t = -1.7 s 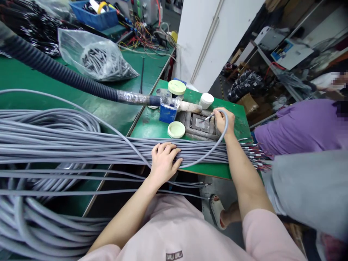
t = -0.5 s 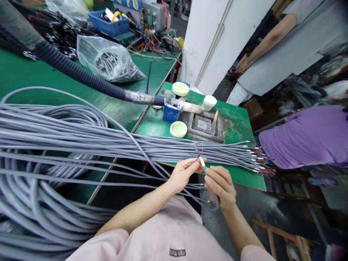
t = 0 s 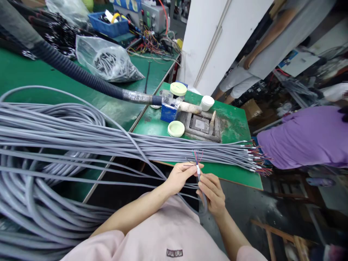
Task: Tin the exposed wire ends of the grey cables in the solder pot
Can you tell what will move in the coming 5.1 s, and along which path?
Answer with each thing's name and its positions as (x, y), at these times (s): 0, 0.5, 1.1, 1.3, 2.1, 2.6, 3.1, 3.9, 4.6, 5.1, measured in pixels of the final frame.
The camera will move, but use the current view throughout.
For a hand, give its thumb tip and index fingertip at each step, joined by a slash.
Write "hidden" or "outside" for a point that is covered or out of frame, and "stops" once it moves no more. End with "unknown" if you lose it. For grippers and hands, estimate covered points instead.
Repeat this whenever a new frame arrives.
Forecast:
left hand: (197, 167)/(202, 168) (194, 165)/(194, 171) (192, 159)/(189, 166) (197, 163)/(196, 169) (196, 162)/(192, 167) (195, 163)/(192, 166) stops
right hand: (199, 190)/(198, 186) (198, 192)/(195, 187) (201, 188)/(197, 183) (200, 178)/(200, 170) (196, 174)/(194, 172) (195, 174)/(194, 172) (196, 173)/(195, 172) (196, 166)/(197, 167) (196, 165)/(199, 167) (196, 162)/(196, 166)

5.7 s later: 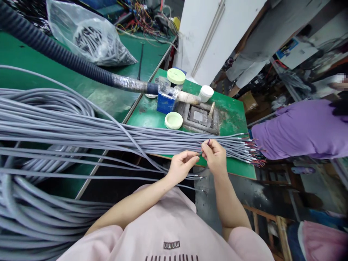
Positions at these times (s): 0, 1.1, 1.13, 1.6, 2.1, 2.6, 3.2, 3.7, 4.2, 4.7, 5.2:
grey cable with stripped end: hidden hidden hidden hidden hidden hidden hidden (212, 158) (223, 176) (206, 198) (203, 199)
left hand: (199, 157)/(199, 157) (183, 149)/(186, 146) (183, 149)/(186, 146) (183, 149)/(186, 147) (183, 149)/(186, 148) (189, 153)/(192, 152) (203, 158)/(203, 157) (206, 159)/(207, 159) (204, 165)/(208, 165) (214, 162)/(212, 158) (205, 153)/(202, 156)
right hand: (204, 143)/(204, 148) (203, 116)/(203, 117) (203, 116)/(203, 117) (207, 116)/(208, 117) (212, 114)/(213, 117) (245, 186)/(246, 186) (185, 183)/(183, 182) (230, 160)/(223, 156) (250, 169)/(241, 166) (215, 176)/(208, 178) (213, 175)/(206, 178)

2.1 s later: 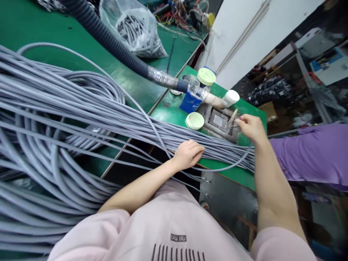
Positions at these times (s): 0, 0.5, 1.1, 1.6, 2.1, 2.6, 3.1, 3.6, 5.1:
grey cable with stripped end: hidden hidden hidden (231, 166) (239, 188) (220, 206) (218, 206) (213, 205) (221, 200)
left hand: (203, 152)/(205, 151) (208, 157)/(210, 156) (220, 165)/(219, 164) (224, 166)/(225, 166) (220, 172)/(223, 172) (235, 172)/(232, 167) (228, 161)/(222, 162) (223, 158)/(218, 158) (228, 168)/(226, 166)
right hand: (236, 122)/(238, 124) (257, 202)/(258, 203) (197, 185)/(195, 183) (250, 173)/(241, 167) (272, 187)/(261, 182) (232, 186)/(222, 186) (229, 184)/(220, 185) (229, 184)/(219, 184) (232, 178)/(220, 170)

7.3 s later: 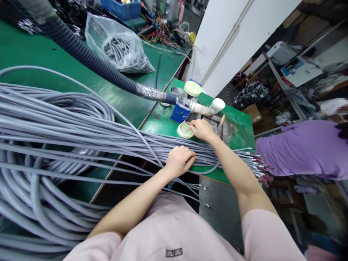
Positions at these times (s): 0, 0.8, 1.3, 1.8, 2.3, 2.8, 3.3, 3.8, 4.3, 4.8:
grey cable with stripped end: (204, 173) (210, 171) (210, 171) (210, 172) (203, 195) (208, 200) (208, 206) (211, 222) (207, 216) (209, 216)
left hand: (196, 156)/(194, 157) (196, 156)/(195, 157) (196, 156)/(195, 156) (195, 156)/(195, 156) (210, 166)/(207, 158) (214, 163)/(212, 162) (218, 168)/(218, 164) (226, 194)/(226, 197) (217, 187)/(216, 188) (206, 169)/(207, 170)
right hand: (189, 126)/(191, 128) (215, 126)/(215, 130) (214, 126)/(215, 130) (216, 126)/(217, 131) (219, 155)/(219, 165) (218, 167)/(214, 164) (221, 173)/(219, 162) (222, 171)/(217, 177) (215, 168)/(214, 172) (215, 177)/(211, 172)

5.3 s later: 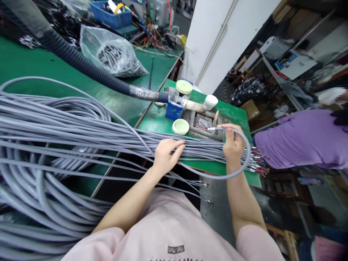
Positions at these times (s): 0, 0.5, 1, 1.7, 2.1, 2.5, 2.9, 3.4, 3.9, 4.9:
grey cable with stripped end: (215, 177) (203, 158) (202, 157) (206, 151) (204, 149) (215, 181) (209, 204) (209, 210) (203, 219) (163, 161)
left hand: (184, 147)/(185, 144) (178, 145)/(179, 139) (178, 144)/(179, 139) (178, 144)/(179, 138) (178, 144)/(178, 138) (187, 147)/(189, 143) (209, 162)/(209, 160) (207, 162)/(207, 168) (213, 170)/(213, 174) (213, 179)/(212, 173)
right hand: (229, 130)/(220, 128) (197, 112)/(192, 114) (190, 113)/(187, 116) (219, 112)/(215, 114) (215, 113)/(213, 116) (230, 140)/(225, 136) (220, 177)/(217, 170) (217, 184)/(213, 174) (222, 200)/(221, 192) (246, 174)/(237, 167)

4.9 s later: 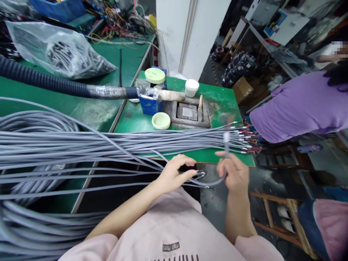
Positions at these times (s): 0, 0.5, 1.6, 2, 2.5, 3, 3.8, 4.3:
grey cable with stripped end: (209, 184) (186, 195) (184, 202) (184, 201) (183, 200) (180, 202) (179, 188) (185, 184)
left hand: (196, 170)/(196, 165) (195, 161)/(189, 167) (187, 151)/(187, 150) (186, 151)/(187, 151) (183, 153)/(181, 159) (181, 157)/(181, 158) (182, 155)/(180, 156) (189, 157)/(186, 158)
right hand: (228, 159)/(220, 153) (193, 172)/(188, 170) (194, 164)/(189, 170) (193, 162)/(189, 168) (189, 168)/(184, 174) (187, 168)/(183, 174) (187, 164)/(184, 157) (188, 159)/(184, 157)

